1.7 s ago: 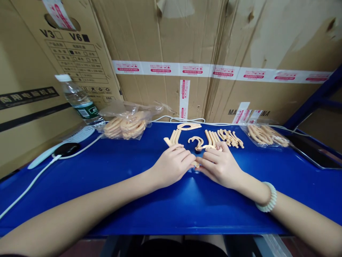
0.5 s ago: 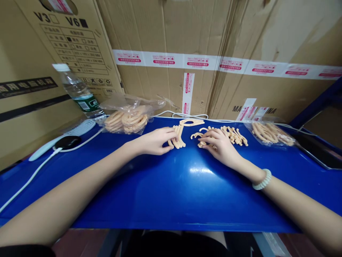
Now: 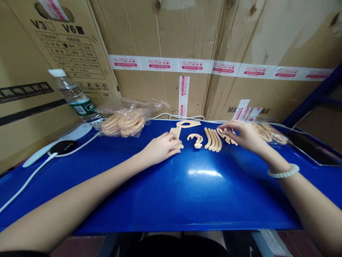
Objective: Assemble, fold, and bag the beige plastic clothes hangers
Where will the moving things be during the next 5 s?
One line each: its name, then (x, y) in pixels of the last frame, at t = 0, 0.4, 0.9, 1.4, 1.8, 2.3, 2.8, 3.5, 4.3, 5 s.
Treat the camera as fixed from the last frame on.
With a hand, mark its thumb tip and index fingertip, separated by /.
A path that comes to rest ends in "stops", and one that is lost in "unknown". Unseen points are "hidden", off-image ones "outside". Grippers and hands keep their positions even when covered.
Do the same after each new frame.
beige folding hanger body: (188, 124) (188, 124) (190, 123) (192, 123) (199, 116) (204, 144) (202, 154) (193, 156) (186, 148) (186, 164)
small beige hanger clip: hidden hidden hidden hidden hidden hidden hidden hidden (213, 119) (225, 134)
left hand: (179, 150)/(181, 145) (181, 148)/(182, 143) (184, 129)/(186, 124) (193, 127)/(192, 123) (197, 123)/(198, 112) (209, 162)/(200, 142) (200, 152)/(206, 153) (196, 146)/(194, 148) (185, 138)/(184, 150) (195, 147)/(198, 159)
right hand: (222, 131)/(217, 129) (234, 145)/(224, 135) (230, 129)/(226, 129) (230, 130)/(226, 131) (234, 126)/(231, 127) (206, 149)/(202, 150) (208, 148)/(202, 149) (214, 134)/(206, 150) (217, 134)/(218, 137) (208, 153)/(207, 149)

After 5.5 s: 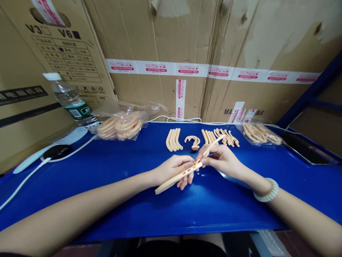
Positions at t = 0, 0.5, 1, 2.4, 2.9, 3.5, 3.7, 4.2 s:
beige folding hanger body: (179, 178) (179, 182) (179, 181) (181, 171) (179, 168) (180, 156) (177, 153) (174, 154)
beige hanger arm: hidden hidden hidden hidden hidden (202, 143) (204, 141) (223, 140)
small beige hanger clip: (215, 143) (216, 152) (217, 153) (238, 137) hidden hidden hidden hidden
left hand: (199, 162)/(197, 171) (198, 165)/(192, 177) (199, 166)/(192, 177) (190, 151)/(196, 149) (176, 137)/(186, 142) (189, 150)/(188, 149) (186, 146)/(186, 148) (181, 145)/(181, 153)
right hand: (200, 161)/(199, 162) (199, 163)/(199, 169) (201, 163)/(200, 170) (236, 133)/(233, 130) (189, 194)/(187, 181) (192, 170)/(192, 168) (196, 162)/(194, 165) (206, 154)/(207, 161)

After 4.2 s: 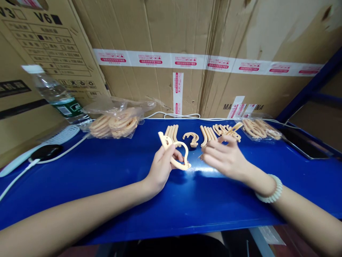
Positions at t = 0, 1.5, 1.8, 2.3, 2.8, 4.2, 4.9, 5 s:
beige folding hanger body: (172, 153) (174, 152) (175, 153) (174, 153) (182, 146) (174, 161) (178, 155) (177, 154)
beige hanger arm: (224, 137) (215, 136) (215, 137) (213, 135) stops
small beige hanger clip: hidden hidden hidden hidden (189, 135) (219, 130) hidden hidden
left hand: (179, 143)/(179, 151) (179, 145)/(179, 152) (179, 144)/(179, 149) (180, 146)/(179, 150) (186, 147)/(190, 146) (184, 146)/(187, 153) (181, 141)/(178, 140) (182, 141)/(179, 140)
right hand: (206, 151)/(206, 159) (220, 144)/(217, 145) (217, 144)/(211, 141) (199, 166)/(199, 142) (198, 158)/(188, 144) (219, 132)/(214, 133) (217, 141)/(208, 137) (197, 172)/(192, 162)

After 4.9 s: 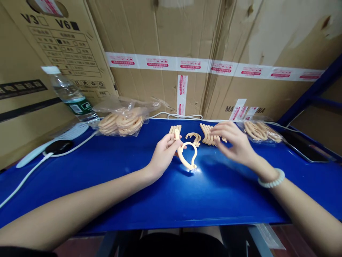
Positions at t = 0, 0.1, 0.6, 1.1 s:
beige folding hanger body: (181, 153) (181, 151) (183, 144) (175, 140)
left hand: (185, 139)/(182, 139) (185, 140)/(183, 139) (192, 154)/(194, 146) (197, 160)/(190, 162)
right hand: (218, 141)/(210, 137) (199, 169)/(194, 160) (198, 163)/(199, 160) (194, 166)/(197, 161)

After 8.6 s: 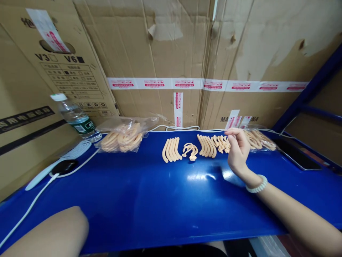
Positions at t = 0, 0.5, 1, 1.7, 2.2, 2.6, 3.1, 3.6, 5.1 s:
beige folding hanger body: (164, 151) (164, 151) (164, 151) (164, 151) (164, 151) (164, 151) (167, 146) (162, 144) (180, 156)
beige hanger hook: (190, 148) (190, 148) (190, 147) (190, 140) stops
beige hanger hook: (190, 151) (190, 151) (189, 150) (186, 139) (186, 139) (186, 139) (186, 136) (194, 125) (195, 157)
right hand: (230, 134)/(226, 134) (228, 134)/(224, 136) (186, 174)/(183, 154) (218, 145)/(215, 138) (220, 147)/(217, 138) (212, 145)/(206, 140) (186, 134)/(190, 136) (194, 122)/(194, 125) (190, 166)/(192, 165)

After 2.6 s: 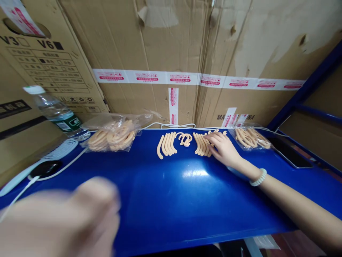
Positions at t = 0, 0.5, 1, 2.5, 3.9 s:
beige folding hanger body: (159, 148) (161, 144) (156, 142) (174, 156) (167, 168)
beige hanger hook: (182, 138) (182, 134) (189, 122) (190, 157) (189, 157)
right hand: (208, 144)/(202, 138) (181, 132)/(186, 133) (190, 119)/(189, 123) (184, 167)/(186, 165) (185, 165)/(189, 166)

